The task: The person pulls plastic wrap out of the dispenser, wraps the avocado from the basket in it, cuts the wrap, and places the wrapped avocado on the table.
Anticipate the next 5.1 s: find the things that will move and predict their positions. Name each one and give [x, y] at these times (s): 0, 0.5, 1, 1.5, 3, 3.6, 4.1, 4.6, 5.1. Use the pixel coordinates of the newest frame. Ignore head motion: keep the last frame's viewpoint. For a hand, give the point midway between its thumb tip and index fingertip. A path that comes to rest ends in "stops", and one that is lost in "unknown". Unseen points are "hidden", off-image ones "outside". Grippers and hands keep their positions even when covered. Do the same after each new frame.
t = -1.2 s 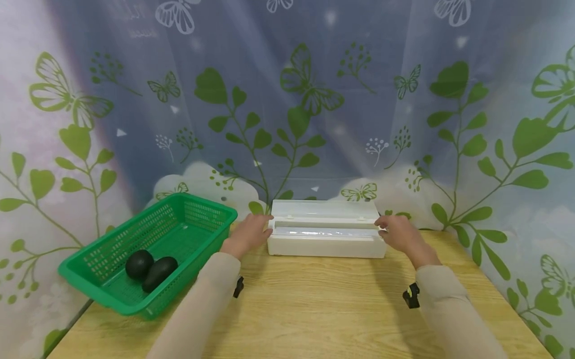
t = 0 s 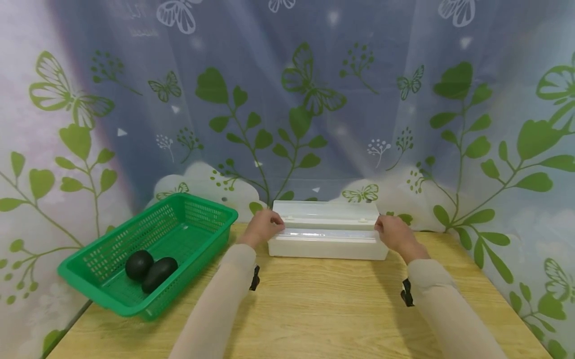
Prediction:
clear plastic wrap sheet: [328, 231] [328, 229] [329, 226] [329, 223] [330, 219] stops
left hand: [285, 225] [284, 219] [283, 216] [282, 210] [282, 194] [281, 190] [280, 188] stops
right hand: [372, 227] [373, 223] [374, 219] [376, 214] [383, 199] [386, 198] [389, 196] [391, 193] [393, 192]

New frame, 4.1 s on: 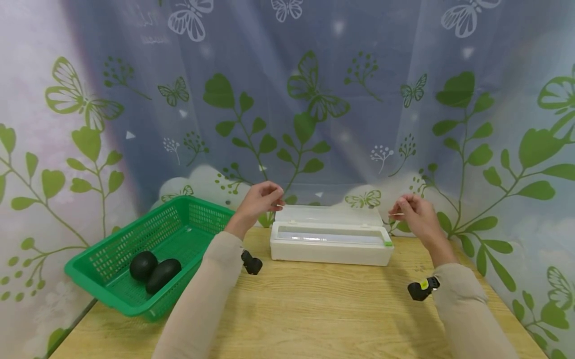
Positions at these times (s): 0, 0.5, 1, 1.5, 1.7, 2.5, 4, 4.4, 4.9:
clear plastic wrap sheet: [333, 221] [334, 220] [334, 219] [335, 218] [336, 218] [336, 215] [338, 203] [338, 200] [339, 196]
left hand: [284, 192] [283, 190] [283, 188] [283, 187] [282, 187] [277, 180] [276, 158] [275, 150] [275, 143]
right hand: [392, 201] [393, 198] [396, 197] [397, 197] [398, 195] [399, 186] [407, 161] [409, 152] [414, 145]

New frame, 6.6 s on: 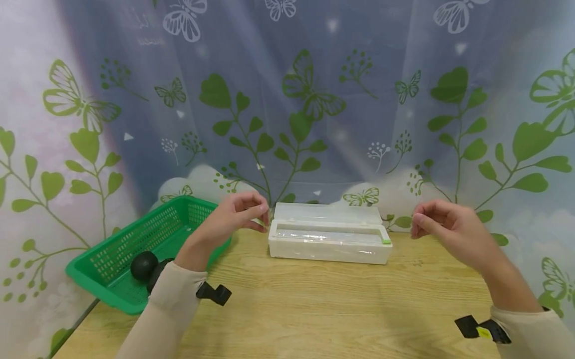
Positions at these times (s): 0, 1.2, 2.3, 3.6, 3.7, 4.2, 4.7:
clear plastic wrap sheet: [336, 233] [332, 277] [328, 290] [328, 296] [328, 296] [329, 300] [329, 303]
left hand: [270, 210] [274, 291] [275, 319] [272, 324] [271, 327] [265, 339] [267, 331]
right hand: [407, 219] [392, 306] [383, 337] [386, 346] [388, 347] [394, 358] [393, 357]

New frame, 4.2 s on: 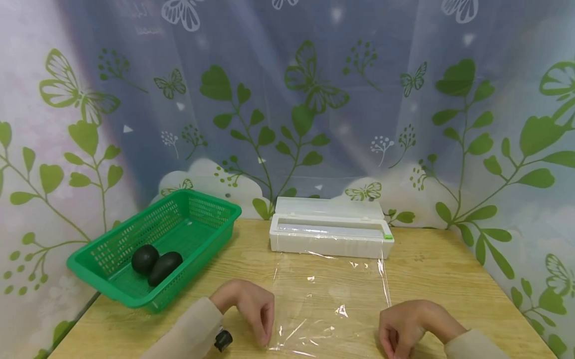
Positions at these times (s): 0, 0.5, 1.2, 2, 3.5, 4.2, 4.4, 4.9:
left hand: [266, 333] [268, 325] [275, 308] [258, 286] [187, 240] [187, 250] [189, 253] [187, 246]
right hand: [394, 353] [394, 352] [368, 303] [388, 227] [380, 226] stops

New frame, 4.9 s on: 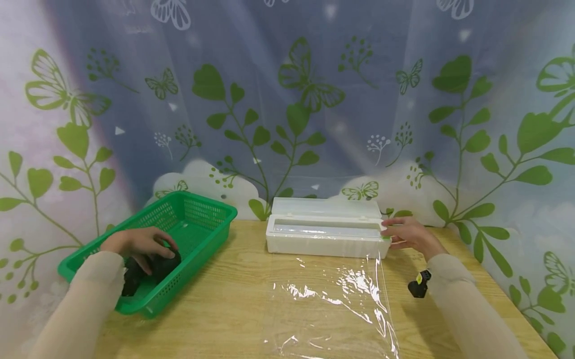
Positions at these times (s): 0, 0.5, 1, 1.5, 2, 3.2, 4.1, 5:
dark green avocado: [164, 263] [165, 244] [164, 228] [188, 225] [212, 236] [264, 256] [294, 278] [311, 302]
left hand: [182, 249] [174, 228] [168, 214] [188, 212] [211, 222] [263, 243] [294, 263] [310, 284]

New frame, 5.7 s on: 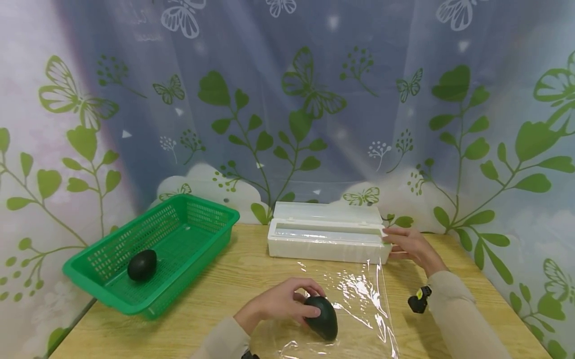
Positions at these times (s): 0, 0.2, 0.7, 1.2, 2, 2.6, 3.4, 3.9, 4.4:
dark green avocado: [320, 317] [319, 318] [324, 317] [327, 319] [327, 309] stops
left hand: [320, 300] [317, 299] [322, 302] [323, 302] [319, 295] [319, 293] [301, 295] [286, 312] [272, 332]
right hand: [378, 232] [378, 231] [378, 231] [378, 231] [379, 232] [381, 231] [361, 257] [368, 294] [385, 338]

